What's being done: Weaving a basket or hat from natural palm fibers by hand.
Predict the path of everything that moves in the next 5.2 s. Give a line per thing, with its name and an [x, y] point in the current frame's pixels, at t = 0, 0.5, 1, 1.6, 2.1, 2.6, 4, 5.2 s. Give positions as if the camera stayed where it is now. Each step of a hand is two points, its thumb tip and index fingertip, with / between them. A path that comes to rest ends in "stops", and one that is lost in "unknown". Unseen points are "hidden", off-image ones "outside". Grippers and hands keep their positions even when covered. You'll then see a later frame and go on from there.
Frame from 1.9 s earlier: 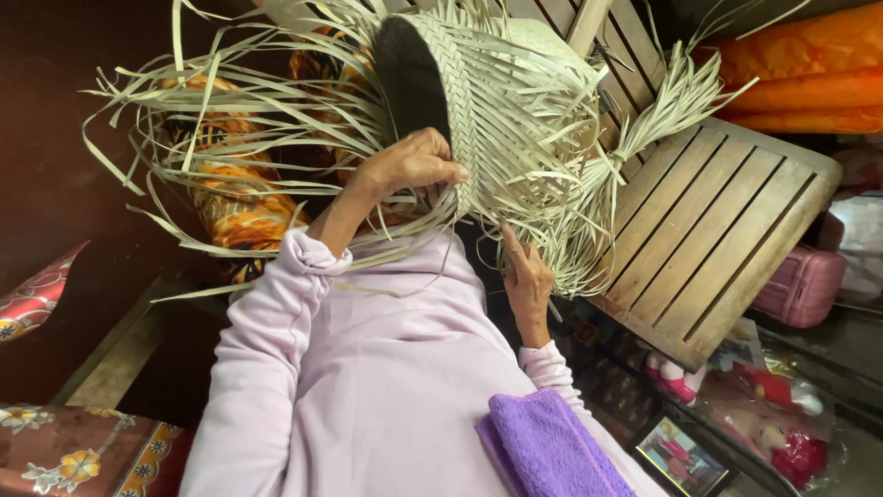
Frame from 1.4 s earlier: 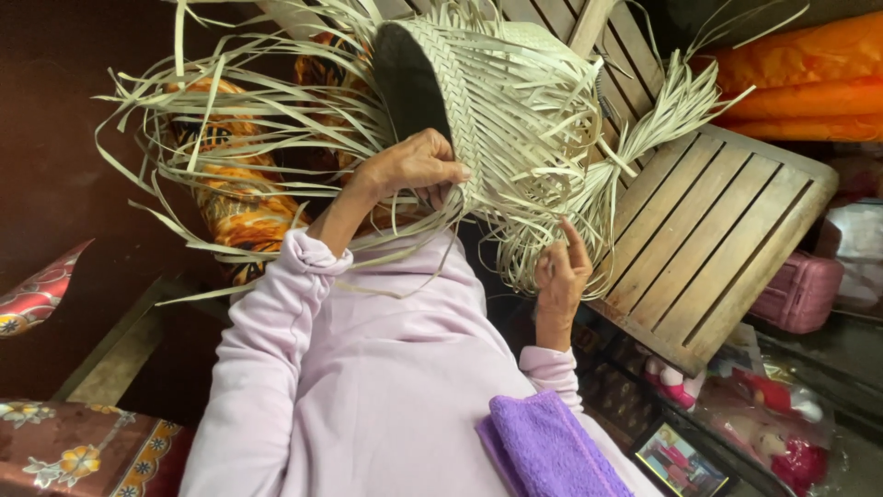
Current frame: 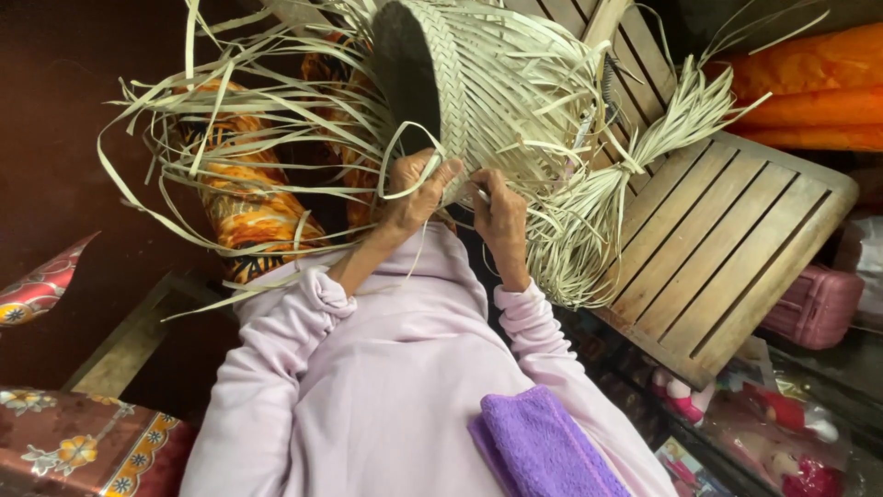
partly woven palm-fiber basket: [477, 97] [477, 95] [480, 97] [478, 93] [475, 77] [469, 68] [478, 92] [470, 93]
thin metal weaving tool: [481, 195] [504, 224] [530, 258] [573, 252] [483, 183] [471, 151] [493, 229] [487, 182]
left hand: [458, 159]/[444, 183] [456, 158]/[443, 177] [460, 158]/[449, 170] [458, 152]/[450, 166] [456, 130]/[448, 140] [439, 107]/[435, 122] [458, 132]/[452, 155] [457, 138]/[445, 170]
right hand: [469, 187]/[472, 182] [496, 215]/[496, 210] [519, 241]/[523, 241] [573, 231]/[572, 228] [466, 166]/[474, 166] [461, 164]/[464, 159] [503, 248]/[489, 225] [517, 209]/[496, 187]

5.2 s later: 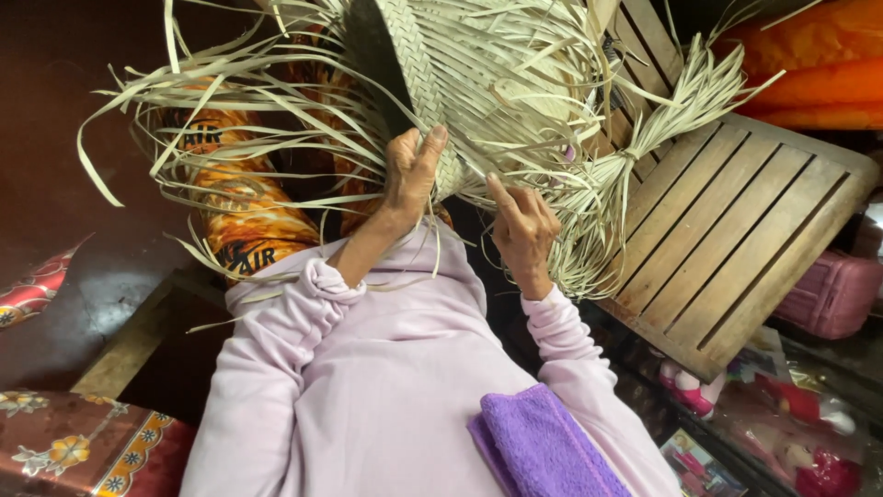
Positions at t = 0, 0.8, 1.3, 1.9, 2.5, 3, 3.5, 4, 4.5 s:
left hand: [446, 128]/[435, 161] [341, 64]/[344, 74] [423, 136]/[449, 129] [443, 145]/[438, 157] [437, 151]/[433, 150] [432, 147]/[431, 145] [432, 147]/[428, 147] [432, 146]/[432, 144] [439, 151]/[434, 149]
right hand: [511, 200]/[488, 178] [481, 180]/[475, 162] [477, 180]/[466, 163] [477, 179]/[468, 169] [472, 178]/[467, 167] stops

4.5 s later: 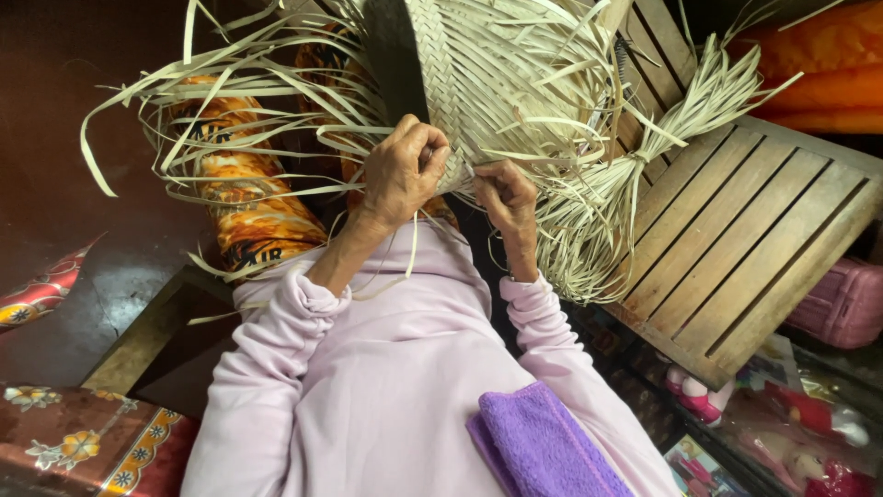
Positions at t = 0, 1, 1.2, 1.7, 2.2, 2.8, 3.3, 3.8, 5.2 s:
left hand: [448, 151]/[443, 149] [445, 144]/[447, 146] [446, 142]/[448, 142] [450, 143]/[452, 144] [468, 145]/[454, 144] [459, 177]/[424, 165] [440, 135]/[436, 138] [458, 146]/[447, 150] [469, 151]/[455, 149]
right hand: [475, 179]/[474, 168] [478, 181]/[475, 169] [477, 179]/[476, 168] [476, 180]/[474, 171] [476, 176]/[474, 169] [488, 179]/[474, 158] [485, 183]/[471, 164] [480, 182]/[470, 165] [503, 213]/[485, 184]

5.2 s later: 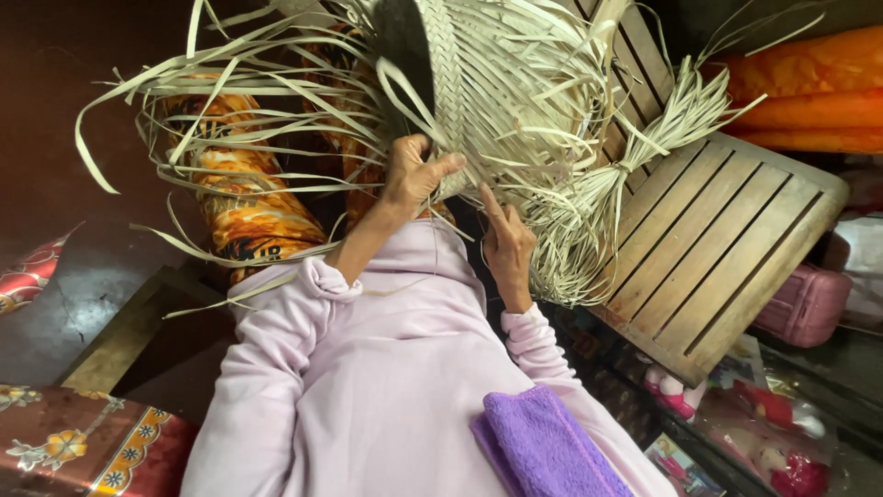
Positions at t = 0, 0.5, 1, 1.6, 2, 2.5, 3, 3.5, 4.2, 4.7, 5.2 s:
partly woven palm-fiber basket: [486, 88] [485, 92] [485, 82] [484, 76] [482, 76] [485, 84] [482, 83] [485, 81] [494, 94] [512, 104] [509, 106]
thin metal weaving tool: hidden hidden hidden hidden hidden [541, 243] [521, 231] [529, 225] [522, 225] stops
left hand: [468, 155]/[454, 153] [469, 157]/[457, 159] [466, 135]/[456, 134] [457, 126]/[447, 128] [451, 110]/[451, 126] [453, 119]/[449, 144] [440, 125]/[437, 151] [448, 137]/[435, 158] [432, 259]/[417, 278] outside/[319, 493] [333, 416]/[341, 388]
right hand: [498, 216]/[483, 187] [528, 250]/[515, 221] [562, 279]/[553, 251] [578, 287]/[584, 263] [551, 203]/[539, 211] [488, 186]/[469, 156] [468, 165]/[459, 153] [461, 157]/[458, 157] [462, 158]/[460, 154] [465, 159]/[460, 161] [461, 165]/[459, 165]

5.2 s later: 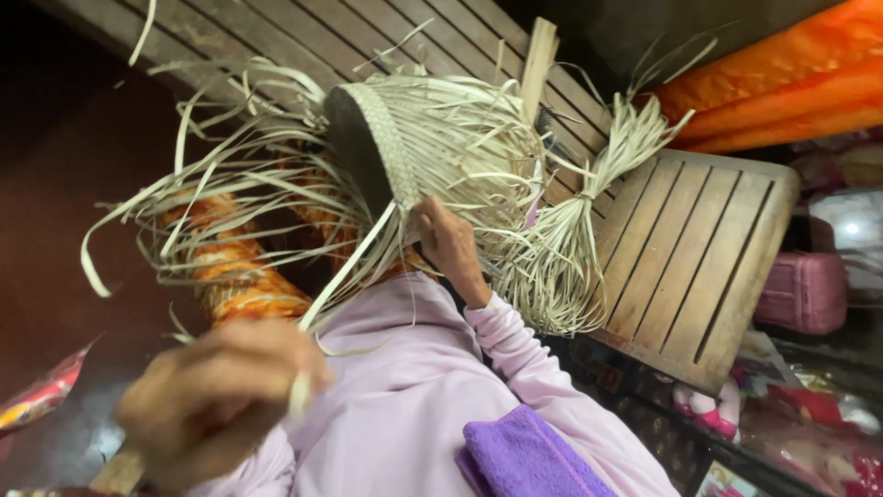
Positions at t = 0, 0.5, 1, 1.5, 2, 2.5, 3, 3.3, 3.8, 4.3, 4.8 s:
left hand: [289, 411]/[297, 390] [387, 217]/[391, 212] [393, 207]/[397, 204] stops

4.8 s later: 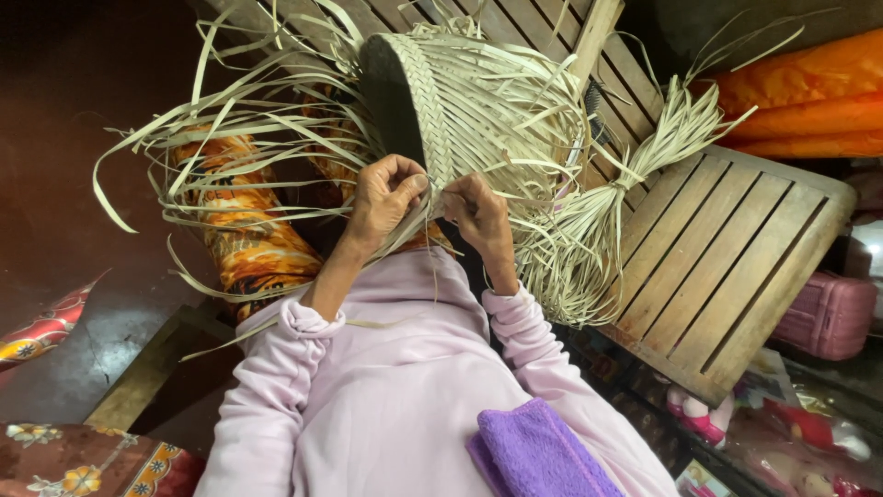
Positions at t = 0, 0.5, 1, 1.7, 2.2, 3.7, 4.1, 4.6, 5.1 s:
partly woven palm-fiber basket: [466, 121] [466, 121] [469, 120] [468, 124] [468, 124] [470, 125] [469, 127] [474, 133] [475, 143]
left hand: [426, 177]/[424, 174] [425, 175]/[424, 174] [425, 172]/[423, 169] [426, 175]/[421, 172] [426, 174]/[422, 172] [444, 189]/[423, 200] [436, 183]/[423, 194] [446, 191]/[435, 199] [453, 199]/[441, 211]
right hand: [446, 193]/[443, 193] [447, 192]/[445, 192] [448, 192]/[442, 181] [451, 200]/[447, 192] [453, 199]/[448, 191] [456, 211]/[445, 195] [469, 234]/[447, 201] [489, 253]/[466, 224] [508, 273]/[487, 241]

